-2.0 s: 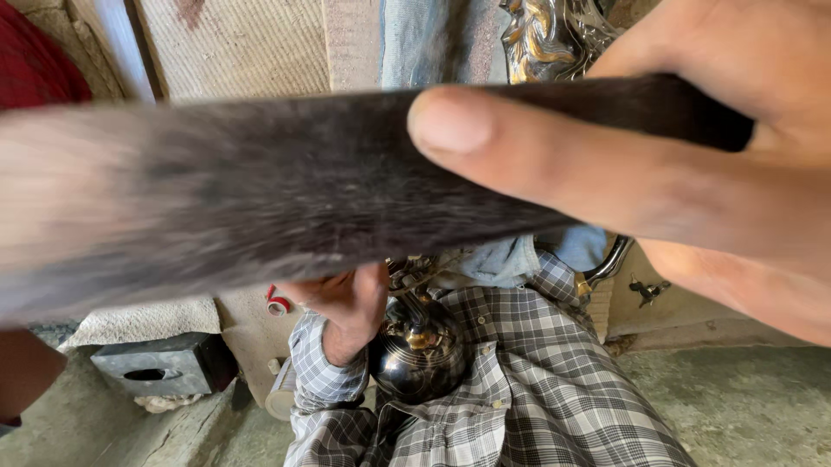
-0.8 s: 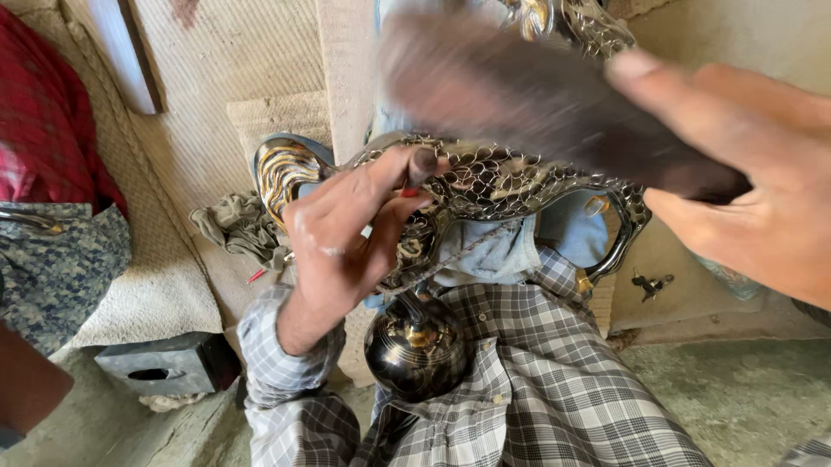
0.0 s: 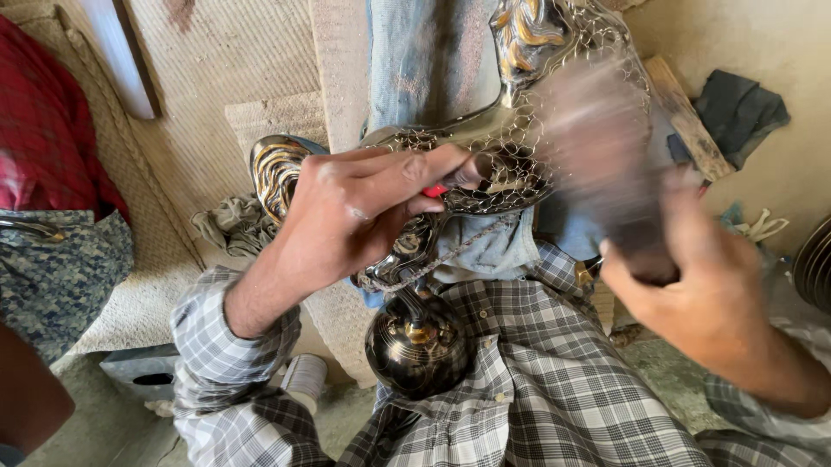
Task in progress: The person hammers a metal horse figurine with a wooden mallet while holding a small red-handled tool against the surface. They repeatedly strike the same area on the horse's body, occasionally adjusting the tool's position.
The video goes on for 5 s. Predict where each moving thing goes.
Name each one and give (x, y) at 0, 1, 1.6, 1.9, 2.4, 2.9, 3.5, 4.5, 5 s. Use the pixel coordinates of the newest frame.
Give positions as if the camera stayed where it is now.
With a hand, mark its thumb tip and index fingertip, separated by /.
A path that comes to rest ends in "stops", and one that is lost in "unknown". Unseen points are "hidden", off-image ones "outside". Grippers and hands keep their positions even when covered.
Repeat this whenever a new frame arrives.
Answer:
dark wooden mallet: (610, 169) (681, 276) (661, 134) (564, 115) (452, 192) (414, 159) (408, 139) (549, 111) (572, 167)
red-handled metal chisel: (454, 180) (480, 227) (353, 178) (354, 187) hidden hidden hidden (412, 166) (449, 181)
left hand: (421, 186)/(462, 153) (413, 204)/(502, 215) (382, 191)/(340, 150) (369, 195)/(336, 146) (369, 231)/(280, 224) (369, 222)/(279, 225) (363, 215)/(298, 206) (407, 182)/(408, 142) (408, 181)/(459, 142)
right hand: (603, 259)/(632, 181) (580, 297)/(698, 267) (602, 272)/(669, 118) (615, 202)/(649, 113) (593, 212)/(474, 187) (524, 186)/(423, 171) (598, 123)/(461, 122) (645, 161)/(623, 59) (632, 219)/(647, 152)

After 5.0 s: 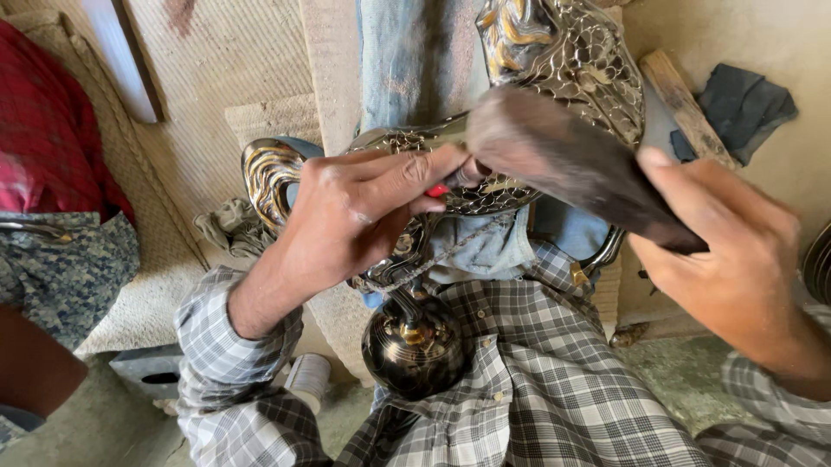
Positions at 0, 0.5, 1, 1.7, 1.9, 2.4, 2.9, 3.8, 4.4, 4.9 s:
dark wooden mallet: (578, 166) (639, 204) (604, 144) (451, 152) (456, 150) (510, 76) (566, 93) (584, 196) (650, 177) (526, 158)
red-handled metal chisel: (453, 182) (483, 208) (396, 172) (380, 180) (375, 182) (364, 187) (423, 165) (483, 195) (424, 151) (426, 164)
left hand: (412, 182)/(463, 142) (419, 203)/(492, 189) (405, 182)/(385, 143) (380, 203)/(348, 186) (384, 210)/(339, 190) (397, 193)/(347, 171) (424, 187)/(417, 146) (452, 193)/(502, 177) (424, 160)/(419, 124) (429, 166)/(437, 129)
right hand: (640, 219)/(655, 151) (632, 239)/(697, 199) (648, 196)/(696, 130) (616, 161)/(521, 120) (623, 161)/(525, 127) (661, 148)/(599, 82) (645, 163)/(624, 70) (623, 248)/(647, 191) (614, 291)/(673, 187) (612, 279)/(628, 201)

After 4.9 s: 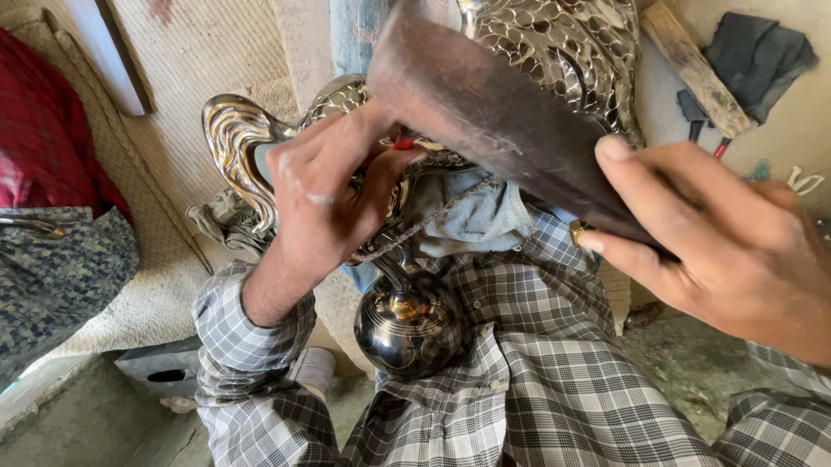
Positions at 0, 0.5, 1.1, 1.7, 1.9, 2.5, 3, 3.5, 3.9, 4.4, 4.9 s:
dark wooden mallet: (513, 130) (642, 133) (548, 143) (585, 146) (656, 152) (714, 246) (613, 187) (753, 208) (712, 115) (505, 112) (516, 197)
red-handled metal chisel: (404, 139) (449, 140) (433, 139) (446, 144) (470, 141) (491, 184) (471, 144) (443, 137) (423, 135) (360, 166) hidden
left hand: (409, 143)/(410, 99) (400, 156)/(452, 101) (407, 120)/(449, 98) (415, 147)/(444, 118) (419, 154)/(477, 118) (434, 188)/(513, 166) (437, 153)/(479, 134) (409, 159)/(441, 113) (388, 135)/(417, 102) (370, 167)/(358, 151) (383, 219)/(303, 168)
right hand: (614, 252)/(621, 164) (623, 251)/(718, 159) (574, 250)/(621, 166) (590, 273)/(636, 206) (596, 260)/(658, 186) (602, 304)/(701, 241) (570, 275)/(618, 208) (670, 275)/(714, 208) (635, 224)/(718, 140) (644, 217)/(619, 154) (601, 249)/(659, 225)

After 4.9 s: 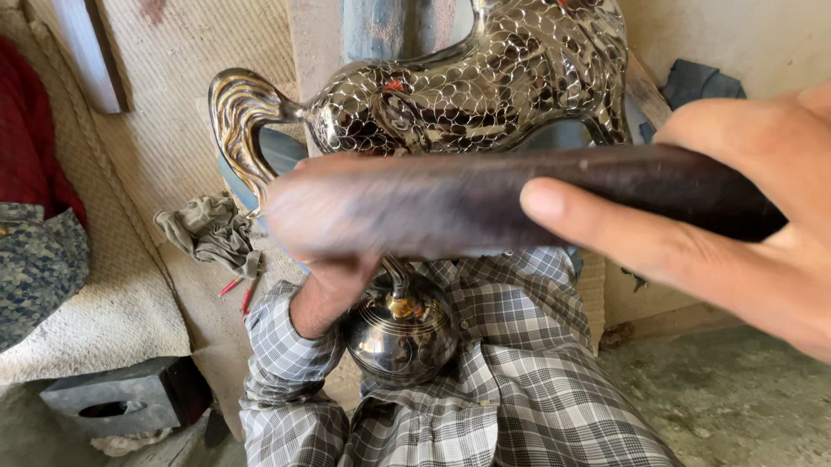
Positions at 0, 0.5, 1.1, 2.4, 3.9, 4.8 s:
dark wooden mallet: (513, 201) (495, 176) (589, 226) (707, 283) (507, 115) (735, 217)
red-handled metal chisel: hidden hidden (490, 164) (494, 185) (376, 165) (487, 177)
left hand: (387, 218)/(315, 160) (351, 172)/(261, 150) (449, 170)/(521, 142) (424, 192)/(520, 166) (389, 169)/(357, 138) (437, 180)/(510, 152)
right hand: (594, 245)/(639, 228) (624, 226)/(576, 139) (549, 304)/(589, 238) (610, 304)/(730, 278) (661, 207)/(599, 146) (633, 261)/(756, 221)

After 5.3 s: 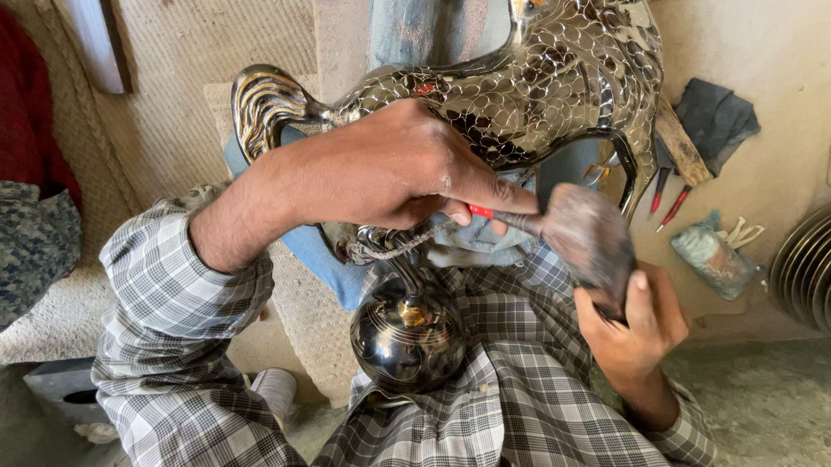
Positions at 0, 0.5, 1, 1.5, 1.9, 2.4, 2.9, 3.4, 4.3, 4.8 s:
dark wooden mallet: (593, 249) (743, 323) (597, 243) (583, 152) (485, 141) (510, 152) (553, 125) (661, 234) (691, 256) (586, 191)
red-handled metal chisel: (504, 217) (505, 212) (496, 212) (332, 145) hidden hidden hidden (501, 195) (503, 201) (493, 169)
left hand: (463, 207)/(538, 202) (430, 192)/(524, 197) (432, 201)/(530, 205) (376, 158)/(316, 134) (367, 165)/(298, 133) (375, 164)/(343, 139) (405, 158)/(398, 127) (444, 171)/(528, 175) (438, 170)/(522, 183) (401, 185)/(475, 155)
right hand: (578, 273)/(627, 267) (640, 284)/(711, 274) (618, 274)/(660, 282) (629, 207)/(683, 169) (643, 189)/(583, 145) (628, 233)/(574, 156) (662, 190)/(631, 108) (592, 268)/(659, 243) (612, 259)/(718, 247) (624, 233)/(659, 221)

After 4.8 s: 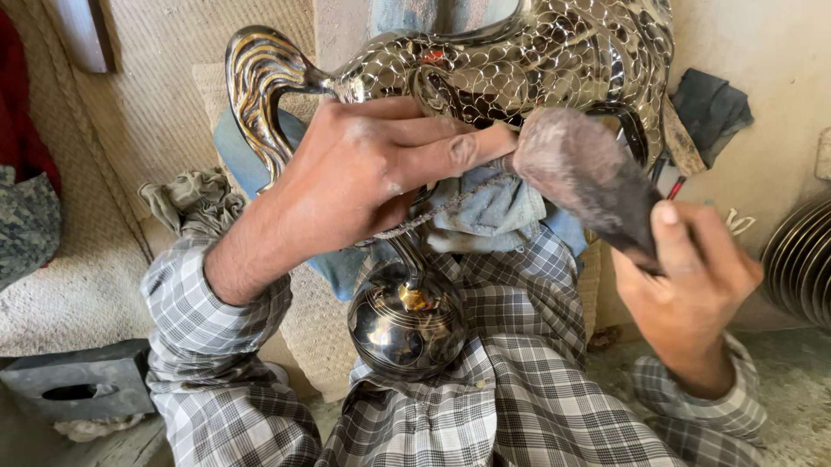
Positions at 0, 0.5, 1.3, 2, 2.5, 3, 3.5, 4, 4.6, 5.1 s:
dark wooden mallet: (591, 185) (589, 174) (532, 130) (568, 137) (625, 149) (766, 285) (706, 250) (738, 241) (582, 123) (582, 115)
red-handled metal chisel: (500, 162) (437, 166) hidden hidden (462, 136) (505, 196) (516, 198) (501, 179) (383, 129) (382, 100)
left hand: (402, 178)/(483, 148) (412, 155)/(438, 131) (372, 155)/(332, 116) (389, 163)/(403, 116) (432, 122)/(479, 106) (442, 192)/(533, 181) (442, 162)/(531, 174) (421, 177)/(495, 143) (404, 136)/(378, 111) (401, 119)/(369, 79)
right hand: (626, 228)/(669, 217) (674, 211)/(682, 193) (704, 181)/(609, 131) (677, 191)/(646, 125) (682, 191)/(714, 150) (680, 225)/(740, 221) (678, 194)/(678, 198) (712, 191)/(750, 175) (696, 172)/(663, 102) (710, 150)/(682, 93)

